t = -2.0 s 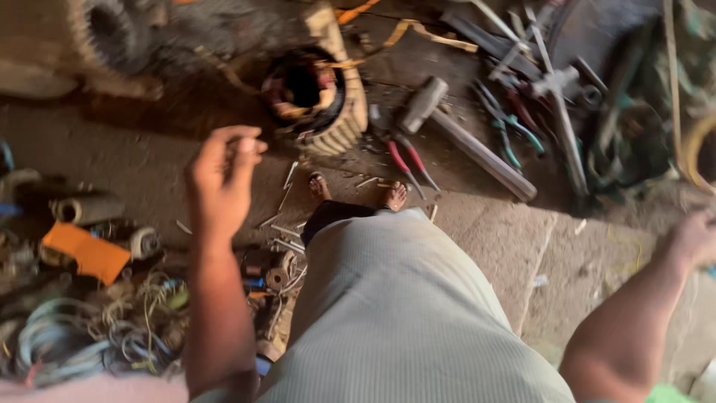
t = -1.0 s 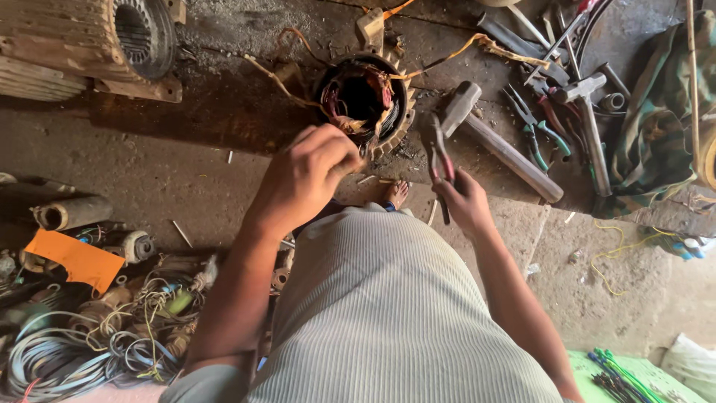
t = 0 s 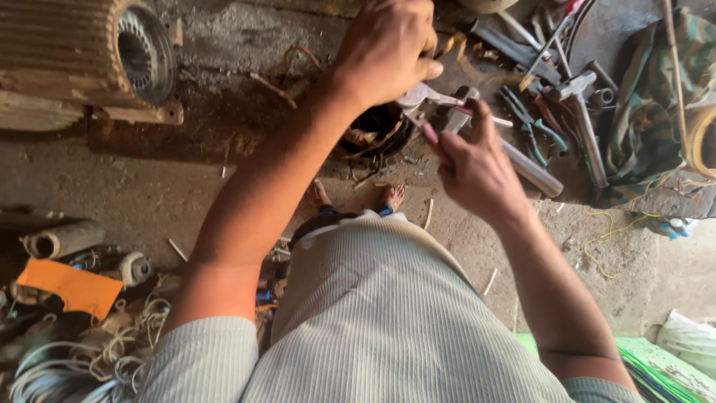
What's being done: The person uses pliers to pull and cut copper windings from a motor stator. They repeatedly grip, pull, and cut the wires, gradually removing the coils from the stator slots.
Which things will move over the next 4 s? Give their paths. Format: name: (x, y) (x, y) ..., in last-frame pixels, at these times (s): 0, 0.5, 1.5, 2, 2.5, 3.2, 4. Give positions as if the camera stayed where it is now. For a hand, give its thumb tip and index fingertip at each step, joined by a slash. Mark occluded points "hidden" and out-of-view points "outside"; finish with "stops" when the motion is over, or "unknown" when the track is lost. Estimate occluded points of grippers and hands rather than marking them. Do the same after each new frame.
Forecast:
red-handled cutting pliers: (434, 112) (436, 123) (399, 195) (381, 185) (371, 181) (359, 178) (372, 181)
long yellow-sleeved lead wire: (459, 47) (413, 14) (337, 123) (357, 153) (333, 164) (327, 134) (319, 140)
left hand: (437, 73)/(422, 57) (432, 41)/(410, 33) (305, 100)/(300, 97) (329, 161)/(328, 163) (306, 169)/(304, 172) (306, 132)/(305, 136) (325, 158)/(316, 161)
right hand: (437, 155)/(432, 145) (441, 152)/(444, 154) (431, 245)/(407, 214) (423, 216)/(384, 195) (400, 200)/(372, 180) (373, 214)/(382, 195) (392, 210)/(378, 202)

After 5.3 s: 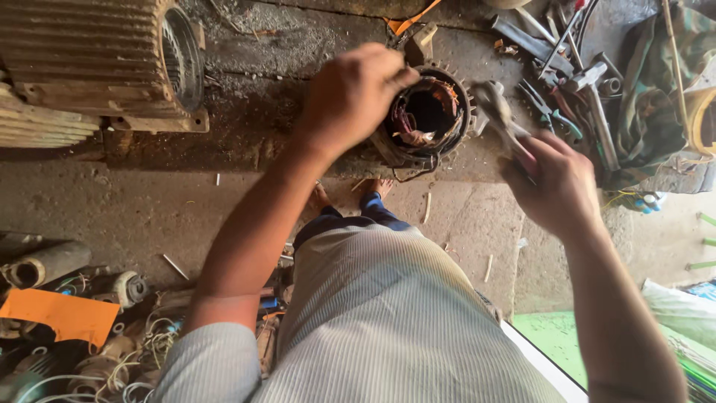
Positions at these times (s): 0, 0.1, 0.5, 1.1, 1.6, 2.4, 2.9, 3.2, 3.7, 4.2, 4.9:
red-handled cutting pliers: (509, 132) (477, 106) (458, 79) (452, 92) (448, 102) (591, 71) (587, 208) (524, 186) (444, 176) (422, 188) (486, 197)
orange and black lead wire: (386, 56) (402, 61) (408, 65) (392, 61) (403, 64) (325, 37) (281, 22) stops
short dark lead wire: (414, 176) (414, 176) (414, 176) (414, 176) (414, 176) (414, 176) (417, 169) (427, 165) (447, 170) (405, 179) hidden
left hand: (413, 71)/(383, 79) (425, 52)/(400, 64) (433, 50)/(405, 64) (411, 49)/(387, 59) (426, 50)/(402, 62) (267, 3)/(259, 22) (430, 188)/(408, 178) (429, 173)/(416, 185) (446, 186)/(431, 188) (400, 196)/(399, 197) (404, 131)/(391, 105)
right hand: (501, 164)/(504, 149) (492, 150)/(482, 133) (466, 128)/(442, 103) (464, 113)/(493, 70) (470, 110)/(486, 107) (551, 125)/(553, 110) (581, 284)/(572, 265) (555, 255)/(509, 192) (490, 195)/(447, 184) (447, 199)/(409, 221) (493, 223)/(487, 215)

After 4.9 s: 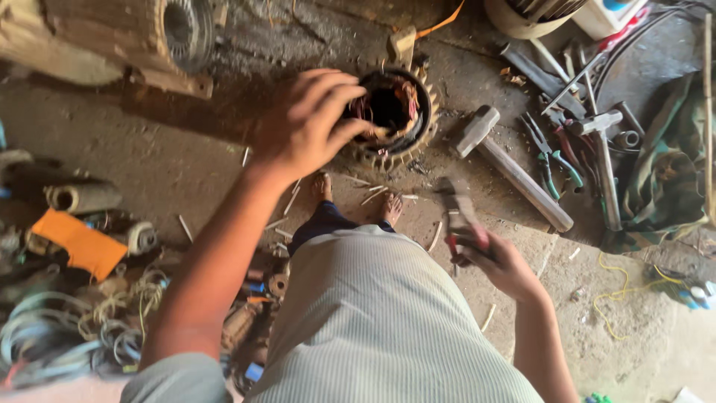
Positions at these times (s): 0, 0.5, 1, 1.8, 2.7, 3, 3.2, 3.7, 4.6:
red-handled cutting pliers: (464, 224) (471, 223) (443, 219) (386, 121) (388, 152) (387, 150) (391, 154) (385, 162) (372, 166)
small motor stator with copper windings: (388, 112) (394, 111) (352, 85) (358, 94) (360, 95) (360, 95) (360, 95) (365, 91) (357, 91)
left hand: (361, 124)/(351, 96) (418, 170)/(399, 141) (309, 132)/(338, 69) (363, 95)/(356, 36) (409, 193)/(419, 176) (402, 191)/(402, 181) (404, 203)/(397, 192) (357, 113)/(345, 80) (321, 78)/(335, 102)
right hand: (464, 252)/(462, 244) (453, 258)/(455, 246) (425, 248)/(435, 238) (421, 141)/(411, 117) (392, 223)/(412, 209) (367, 227)/(383, 230) (357, 224)/(366, 226) (383, 192)/(403, 197) (375, 199)/(374, 190)

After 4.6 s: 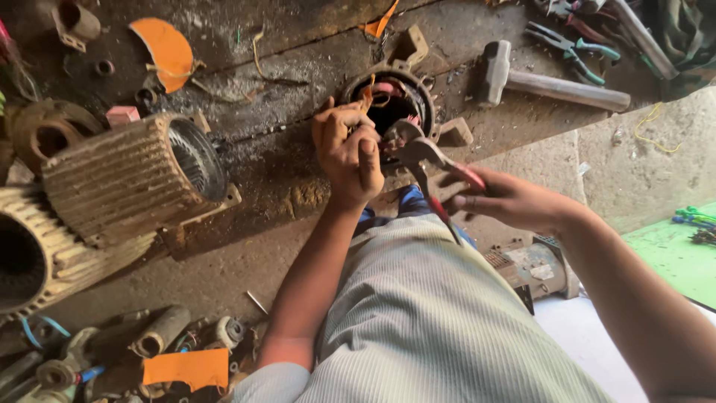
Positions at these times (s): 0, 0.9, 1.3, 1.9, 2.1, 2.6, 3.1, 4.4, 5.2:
red-handled cutting pliers: (431, 170) (437, 176) (509, 96) (414, 60) (454, 37) (530, 127) (446, 179) (447, 163) (435, 161)
left hand: (371, 137)/(376, 142) (412, 147)/(377, 154) (392, 116)/(344, 75) (350, 87)/(337, 74) (378, 114)/(342, 83) (405, 156)/(383, 65) (399, 130)/(382, 71) (478, 190)/(502, 179) (462, 208)/(462, 190)
right hand: (460, 201)/(442, 188) (452, 205)/(468, 205) (489, 172)/(495, 126) (404, 103)/(429, 85) (429, 70)/(449, 73) (504, 174)/(507, 168) (474, 219)/(480, 192) (484, 235)/(483, 222) (452, 236)/(450, 224)

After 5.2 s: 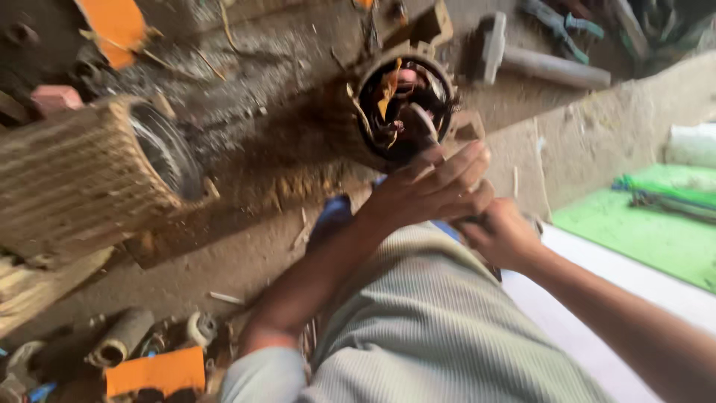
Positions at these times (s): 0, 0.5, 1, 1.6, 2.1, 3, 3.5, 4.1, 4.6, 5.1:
red-handled cutting pliers: (436, 146) (443, 122) (468, 182) (562, 102) (545, 93) (519, 101) (512, 119) (517, 141) (507, 148) (517, 144)
small motor stator with copper windings: (403, 109) (402, 103) (394, 113) (385, 114) (405, 84) hidden hidden (373, 79) (383, 84) (422, 100)
left hand: (469, 196)/(472, 178) (369, 166)/(389, 80) (368, 128)/(368, 120) (414, 163)/(395, 127) (460, 76)/(379, 47) unknown
right hand: (452, 222)/(448, 210) (477, 152)/(512, 137) (498, 216)/(517, 212) (605, 129)/(613, 118) (587, 116)/(596, 111) (558, 120)/(564, 112) (549, 135)/(547, 124) (561, 155)/(557, 140) (553, 162)/(549, 146) (565, 161)/(560, 135)

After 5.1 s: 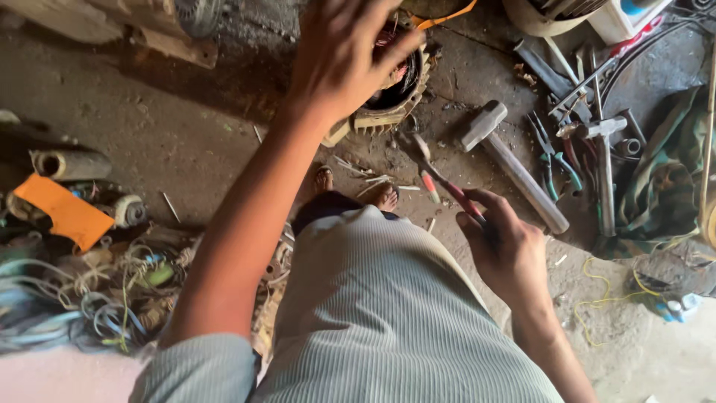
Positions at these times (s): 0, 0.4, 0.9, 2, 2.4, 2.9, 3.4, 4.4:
red-handled cutting pliers: (436, 177) (429, 166) (428, 164) (440, 168) (442, 168) (434, 159) (428, 114) (460, 96)
left hand: (418, 40)/(396, 1) (374, 103)/(360, 81) (396, 94)/(389, 71) (402, 121)/(395, 110) (313, 119)/(300, 123) (398, 87)/(365, 8) (392, 46)/(370, 16) (382, 86)/(361, 42)
right hand: (463, 219)/(473, 195) (450, 208)/(464, 187) (445, 210)/(459, 192) (455, 213)/(467, 196) (460, 213)/(472, 196) (452, 205)/(467, 187) (447, 165)/(461, 135) (518, 86)/(526, 93)

